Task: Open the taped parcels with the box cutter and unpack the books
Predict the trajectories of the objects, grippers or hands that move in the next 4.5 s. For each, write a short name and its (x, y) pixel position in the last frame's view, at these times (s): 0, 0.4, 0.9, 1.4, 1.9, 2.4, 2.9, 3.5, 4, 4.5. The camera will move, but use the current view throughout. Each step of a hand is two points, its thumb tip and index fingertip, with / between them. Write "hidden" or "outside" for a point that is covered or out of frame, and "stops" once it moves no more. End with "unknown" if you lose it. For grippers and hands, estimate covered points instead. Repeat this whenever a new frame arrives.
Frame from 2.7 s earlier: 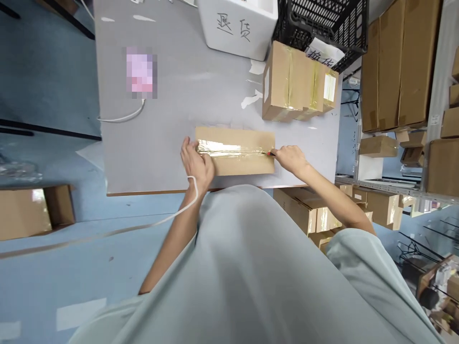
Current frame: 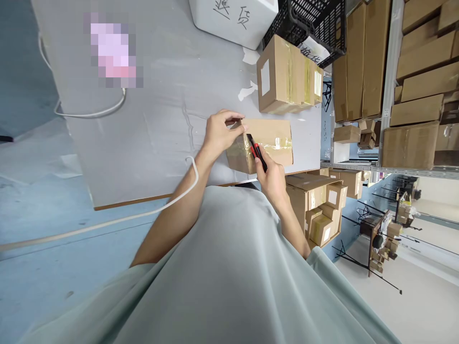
red and black box cutter: (257, 153) (251, 153) (247, 155) (250, 174) (299, 158) (290, 147) (292, 143) (295, 143) (293, 144) (282, 145)
left hand: (246, 129)/(244, 118) (245, 129)/(244, 119) (243, 131)/(242, 121) (242, 127)/(240, 120) (286, 144)/(290, 138) (290, 145)/(289, 143) stops
right hand: (256, 160)/(254, 143) (248, 162)/(251, 144) (256, 174)/(253, 154) (261, 188)/(253, 172) (299, 165)/(299, 150) (291, 156)/(290, 141) (293, 157)/(291, 141) stops

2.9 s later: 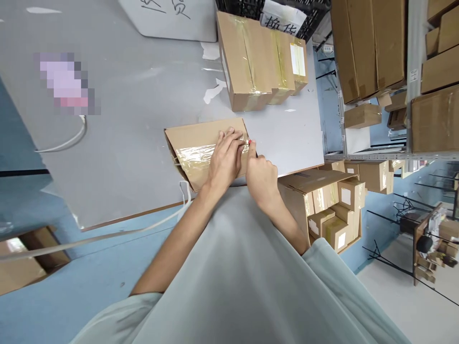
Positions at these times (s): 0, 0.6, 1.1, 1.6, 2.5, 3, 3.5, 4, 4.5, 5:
taped cardboard box: (207, 153) (208, 153) (209, 154) (213, 153) (167, 158) (203, 155) (199, 160) (198, 163) (194, 163) (197, 155)
red and black box cutter: (250, 145) (252, 145) (252, 147) (245, 149) (237, 151) (249, 147) (250, 141) (248, 146) (251, 139) (263, 145)
left hand: (245, 146)/(248, 143) (246, 148)/(250, 145) (249, 149)/(251, 145) (248, 147)/(251, 145) (106, 158)/(80, 152) (151, 149)/(166, 153) (168, 174)/(157, 162) (166, 177)/(164, 169) (160, 168)/(146, 154) (158, 152)/(141, 129)

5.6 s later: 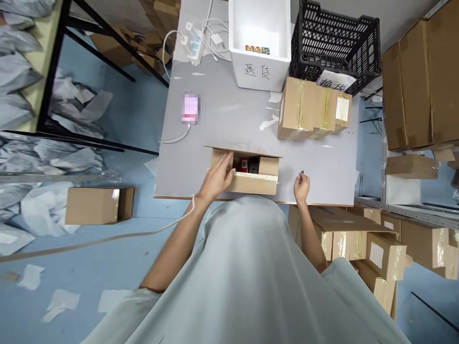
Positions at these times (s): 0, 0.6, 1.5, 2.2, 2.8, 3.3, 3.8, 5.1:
taped cardboard box: (245, 171) (243, 172) (243, 180) (240, 178) (239, 177) (239, 174) (245, 173) (230, 184)
red and black box cutter: (301, 176) (301, 186) stops
red book: (246, 165) (246, 165) (246, 165) (257, 172) (257, 170) (258, 169) (235, 169) (249, 146)
left hand: (234, 170)/(233, 152) (230, 205)/(240, 190) (212, 197)/(210, 179) (273, 183)/(265, 172) (271, 189)/(266, 187) (262, 187)/(253, 184) (225, 180)/(231, 174) (217, 162)/(231, 153)
right hand: (297, 177)/(295, 174) (252, 171)/(251, 159) (285, 186)/(280, 184) (277, 192)/(274, 189) (274, 189)/(272, 189) (273, 192)/(273, 191) (261, 178)/(250, 164) (283, 177)/(288, 165)

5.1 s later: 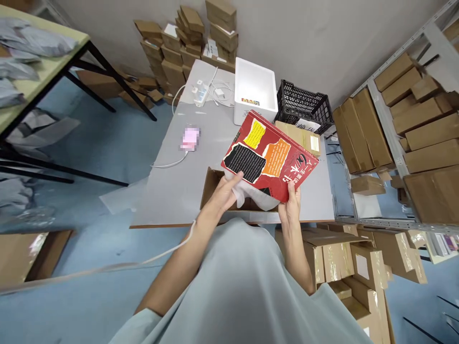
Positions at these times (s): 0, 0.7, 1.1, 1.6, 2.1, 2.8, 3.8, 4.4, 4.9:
red book: (270, 158) (287, 173) (313, 171) (300, 159) (268, 152) (263, 154) (253, 159) (260, 149) (250, 161)
white wrapping sheet: (251, 195) (249, 170) (248, 196) (247, 192) (242, 193) stops
left hand: (242, 171)/(245, 168) (253, 150)/(243, 155) (246, 180)/(252, 183) (267, 194)/(268, 175) (257, 158)/(252, 154) (245, 176)/(251, 170) (229, 166)/(240, 164) (251, 173)/(252, 162) (231, 155)/(235, 158)
right hand: (288, 181)/(288, 176) (300, 176)/(294, 175) (327, 176)/(316, 174) (312, 170)/(305, 165) (297, 166)/(321, 145) (279, 158)/(277, 158) (272, 170)/(267, 162) (247, 169)/(254, 154) (272, 160)/(267, 154)

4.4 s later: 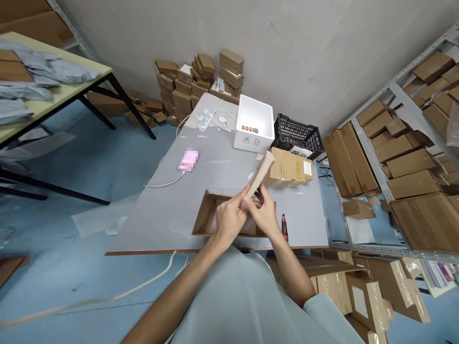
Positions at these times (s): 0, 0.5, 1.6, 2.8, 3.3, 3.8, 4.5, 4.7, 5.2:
red book: (259, 176) (250, 186) (259, 180) (257, 179) (253, 177) (280, 180) (239, 160) (213, 177) (239, 166)
left hand: (249, 198)/(251, 187) (233, 182)/(236, 184) (235, 177)/(236, 171) (241, 177)/(240, 170) (248, 179)/(246, 178) (288, 201)/(291, 192) (248, 162)/(254, 170) (237, 166)/(251, 171) (219, 172)/(222, 166)
right hand: (248, 195)/(253, 180) (271, 188)/(266, 181) (275, 183)/(272, 180) (272, 182)/(267, 180) (268, 182)/(265, 179) (273, 173)/(259, 176) (235, 187)/(239, 185) (200, 210)/(197, 216) (260, 170)/(260, 174)

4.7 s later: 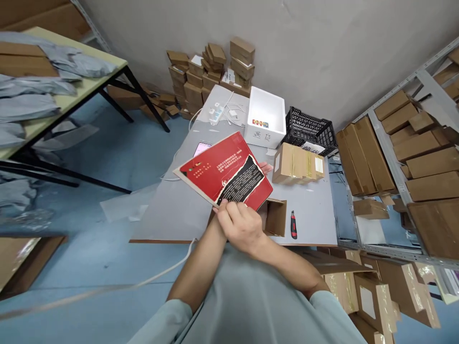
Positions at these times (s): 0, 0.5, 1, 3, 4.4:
taped cardboard box: (262, 216) (262, 216) (262, 216) (245, 219) outside
red book: (226, 175) (251, 164) (235, 190) (264, 120) hidden
left hand: (251, 165)/(264, 170) (233, 170)/(234, 163) (219, 174)/(215, 171) (199, 198)/(197, 209) unknown
right hand: (214, 209)/(211, 214) (273, 169)/(273, 173) (266, 193)/(268, 186) (279, 214)/(275, 213) outside

